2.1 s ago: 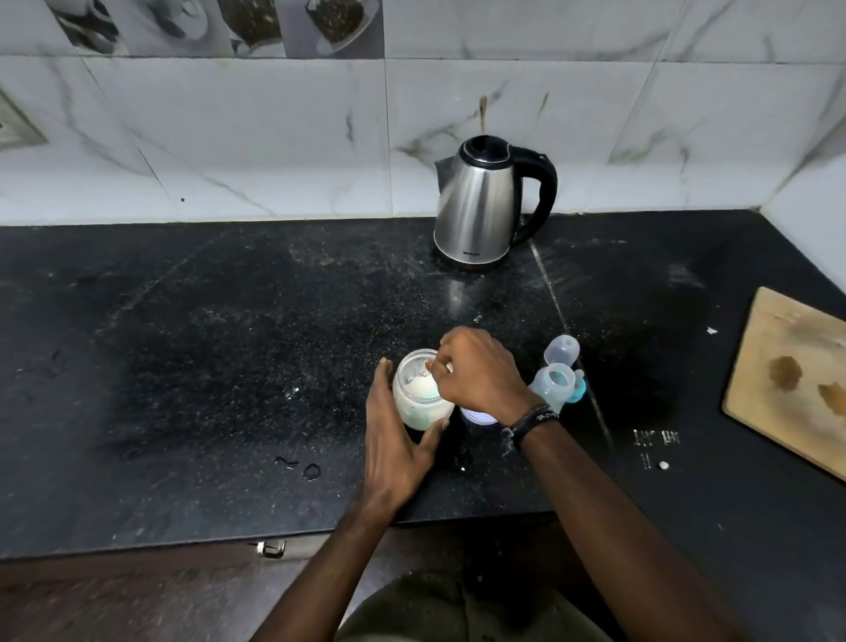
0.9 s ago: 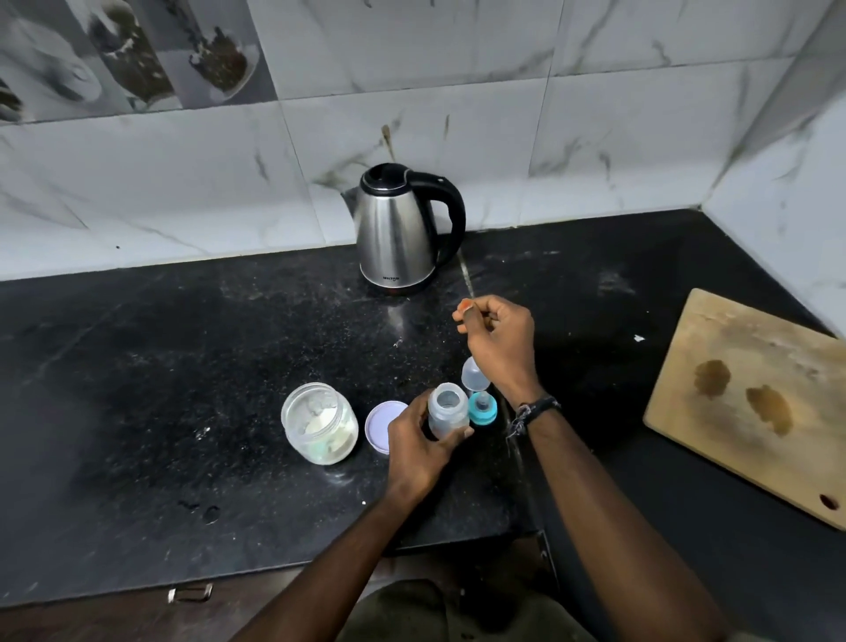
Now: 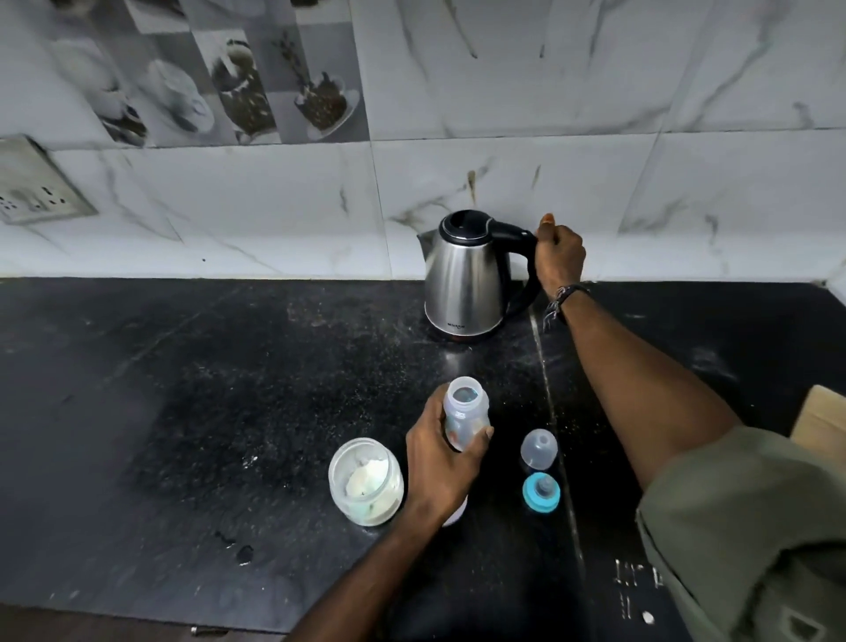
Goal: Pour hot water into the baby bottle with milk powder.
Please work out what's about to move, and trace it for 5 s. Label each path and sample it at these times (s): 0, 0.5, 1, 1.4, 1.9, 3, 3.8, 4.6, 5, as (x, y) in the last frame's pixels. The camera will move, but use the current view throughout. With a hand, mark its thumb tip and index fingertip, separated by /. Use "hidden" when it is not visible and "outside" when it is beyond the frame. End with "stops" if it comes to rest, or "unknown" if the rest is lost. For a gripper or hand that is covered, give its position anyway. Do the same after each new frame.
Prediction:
steel electric kettle: (469, 275) (467, 277) (476, 289) (518, 287) (582, 343) (611, 382) (610, 385) (616, 391) (616, 392)
clear baby bottle: (465, 412) (469, 377) (467, 386) (466, 414) (466, 442) (477, 471) (477, 479) stops
left hand: (488, 425)/(464, 386) (489, 390)/(466, 353) (486, 400)/(463, 361) (495, 432)/(458, 384) (489, 462)/(467, 410) (496, 490)/(478, 431) (492, 500)/(473, 435) (499, 510)/(476, 439) (495, 512)/(474, 439)
right hand: (548, 216)/(537, 247) (540, 225)/(526, 259) (556, 245)/(549, 269) (622, 212)/(623, 251) (696, 230)/(724, 268) (694, 247)/(702, 285) (685, 257)/(696, 291) (690, 264)/(696, 297) (693, 263)/(696, 295)

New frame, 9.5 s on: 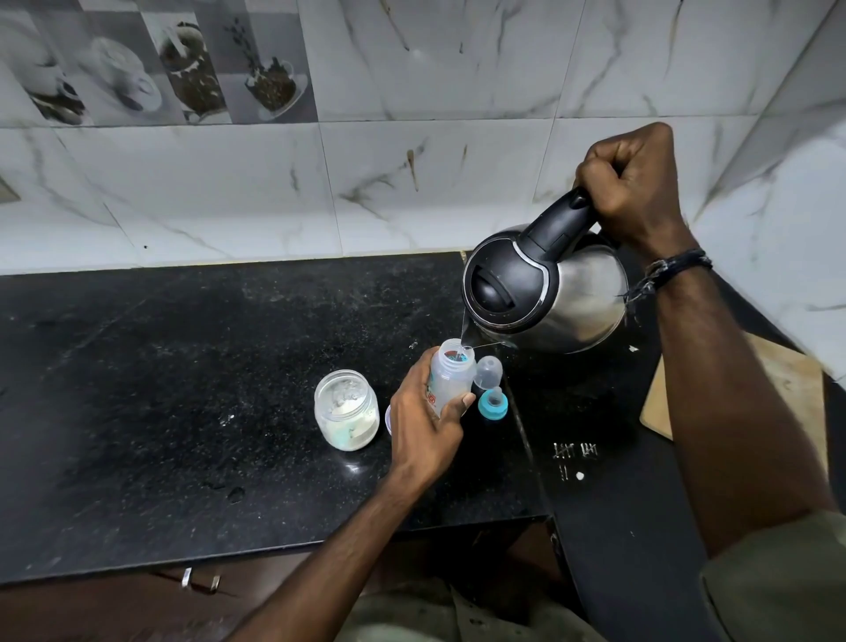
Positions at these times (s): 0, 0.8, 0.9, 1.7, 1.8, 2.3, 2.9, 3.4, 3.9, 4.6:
steel electric kettle: (545, 287) (546, 292) (547, 293) (555, 301) (554, 301) (556, 303) (559, 307) (557, 306) (543, 300) (477, 250)
clear baby bottle: (451, 377) (450, 383) (450, 384) (455, 392) (456, 392) (454, 394) (455, 399) (456, 396) (448, 375) (441, 346)
left hand: (469, 395)/(447, 343) (468, 399)/(453, 348) (469, 400)/(452, 348) (474, 408)/(457, 360) (476, 410)/(456, 361) (476, 408)/(459, 354) (477, 413)/(464, 361) (477, 411)/(461, 363) (472, 392)/(448, 345) (457, 361)/(435, 327)
right hand: (582, 174)/(588, 201) (584, 174)/(591, 200) (585, 175)/(592, 202) (596, 183)/(606, 212) (596, 182)/(604, 212) (597, 183)/(604, 212) (600, 186)/(608, 215) (600, 185)/(611, 216) (596, 191)/(612, 223) (541, 180)/(550, 205)

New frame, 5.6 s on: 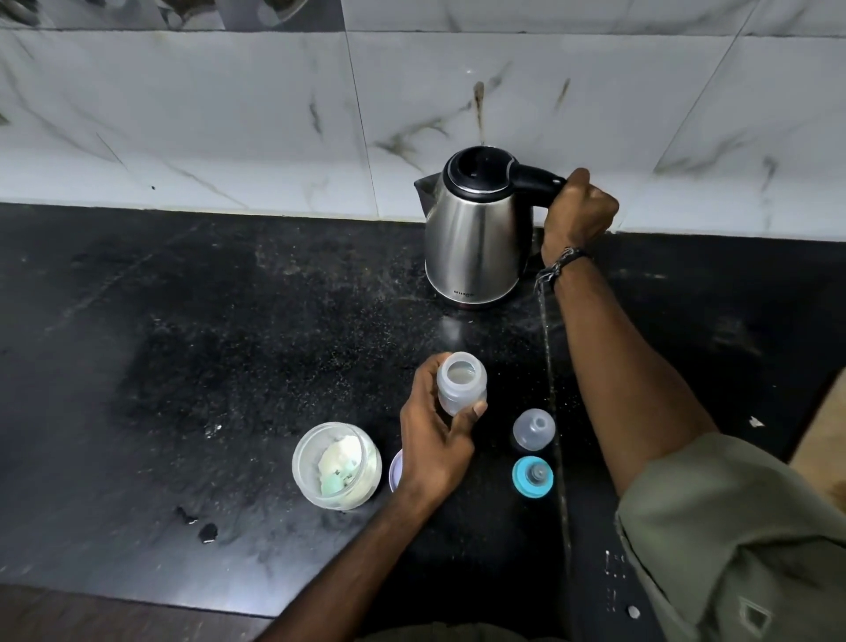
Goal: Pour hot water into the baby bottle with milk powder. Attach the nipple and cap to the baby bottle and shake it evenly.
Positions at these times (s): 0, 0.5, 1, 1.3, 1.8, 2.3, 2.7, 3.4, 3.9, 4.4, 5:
clear baby bottle: (461, 384) (461, 388) (461, 419) (460, 446) (456, 467) (457, 483) (463, 520) (468, 516) (462, 509) (469, 504) (463, 494)
nipple with turquoise ring: (533, 475) (533, 475) (533, 475) (533, 475) (531, 471) (537, 449) (491, 486) (488, 494) (479, 493) (484, 484) (479, 465)
left hand: (476, 401)/(452, 362) (479, 406)/(457, 363) (482, 442)/(459, 391) (481, 473)/(457, 414) (469, 490)/(451, 441) (476, 510)/(459, 454) (485, 528)/(477, 475) (481, 533)/(477, 465) (473, 531)/(470, 463) (474, 514)/(464, 444) (477, 502)/(463, 437)
right hand: (571, 180)/(562, 211) (579, 180)/(567, 211) (634, 258)/(619, 260) (570, 397)/(579, 406) (506, 481)/(544, 464) (518, 477)/(553, 422) (493, 529)/(507, 429) (454, 533)/(502, 422) (440, 555)/(525, 402) (436, 525)/(515, 401) (475, 503)/(523, 384)

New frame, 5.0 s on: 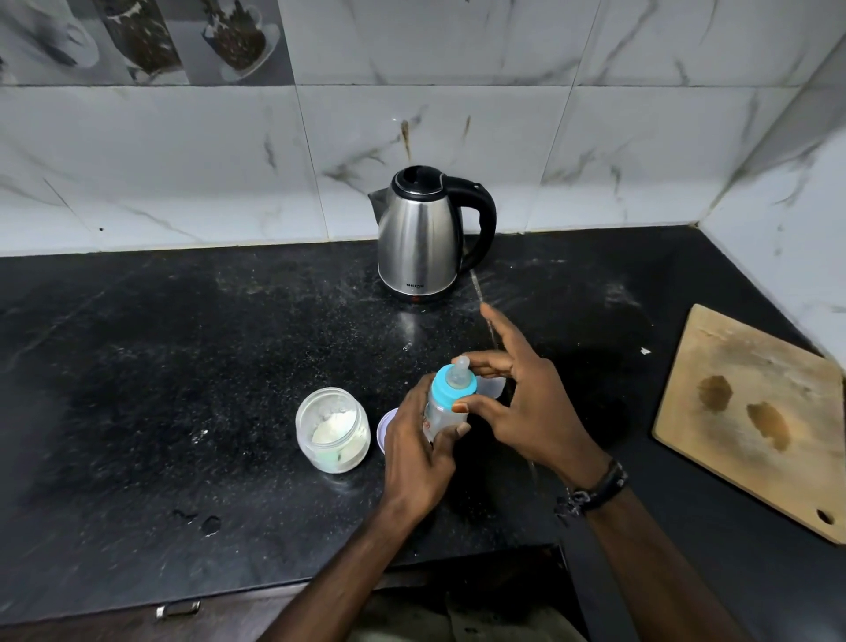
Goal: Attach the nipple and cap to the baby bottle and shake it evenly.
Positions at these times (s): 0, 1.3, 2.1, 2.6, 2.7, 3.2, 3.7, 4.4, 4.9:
clear baby bottle: (446, 412) (448, 410) (446, 402) (447, 402) (445, 400) (445, 401) (437, 398) (426, 402) (440, 408)
nipple with turquoise ring: (455, 381) (458, 378) (455, 369) (455, 370) (451, 369) (451, 370) (439, 368) (428, 372) (448, 376)
clear dome bottle cap: (490, 384) (490, 384) (490, 384) (490, 384) (490, 384) (490, 384) (490, 384) (489, 378) (468, 332)
left hand: (458, 412)/(438, 370) (461, 413)/(448, 367) (454, 410)/(440, 359) (458, 410)/(446, 359) (448, 412)/(442, 358) (444, 391)/(439, 376) (454, 404)/(436, 361) (446, 410)/(425, 365) (458, 412)/(441, 367)
right hand: (457, 406)/(477, 309) (440, 395)/(483, 309) (443, 394)/(478, 305) (454, 398)/(469, 318) (445, 398)/(469, 322) (434, 395)/(470, 352) (492, 351)/(517, 327) (483, 392)/(492, 358) (470, 348)/(471, 296)

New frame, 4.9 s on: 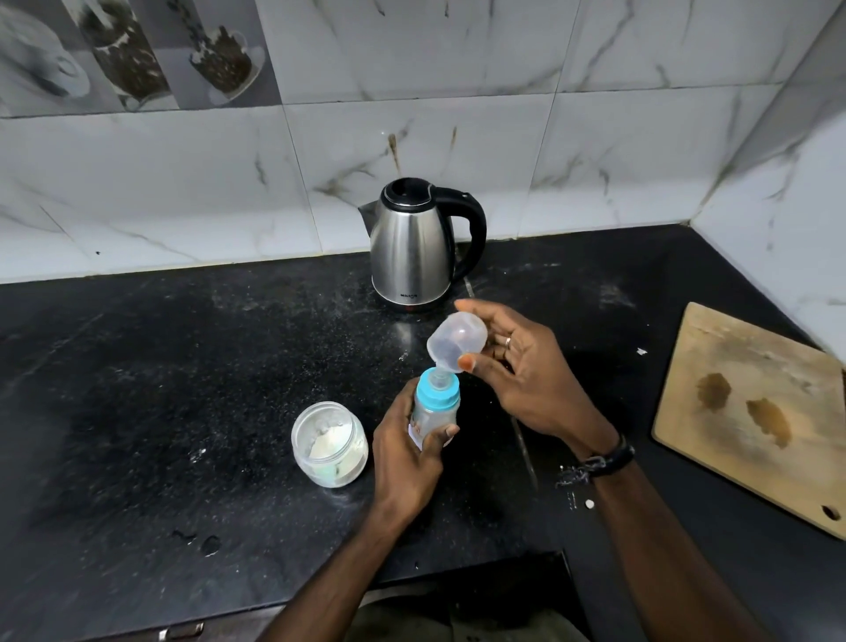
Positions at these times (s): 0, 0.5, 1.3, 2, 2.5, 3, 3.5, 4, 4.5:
clear baby bottle: (434, 418) (435, 419) (440, 422) (504, 348) (485, 385) (463, 398) (473, 380) (492, 369) (480, 382)
nipple with turquoise ring: (439, 387) (441, 390) (446, 395) (537, 322) (525, 338) (496, 351) (511, 336) (536, 328) (515, 333)
clear dome bottle cap: (456, 342) (443, 375) (449, 384) (547, 320) (536, 324) (505, 336) (523, 324) (545, 319) (524, 320)
left hand: (453, 422)/(433, 377) (454, 417)/(428, 374) (439, 428)/(431, 378) (460, 458)/(433, 420) (440, 477)/(438, 479) (433, 472)/(434, 477) stops
right hand: (460, 358)/(458, 305) (452, 389)/(435, 336) (449, 407)/(446, 348) (539, 333)/(510, 330) (518, 359)/(498, 355) (485, 375)/(479, 364) (491, 363)/(489, 356) (517, 357)/(493, 355) (504, 364)/(488, 357)

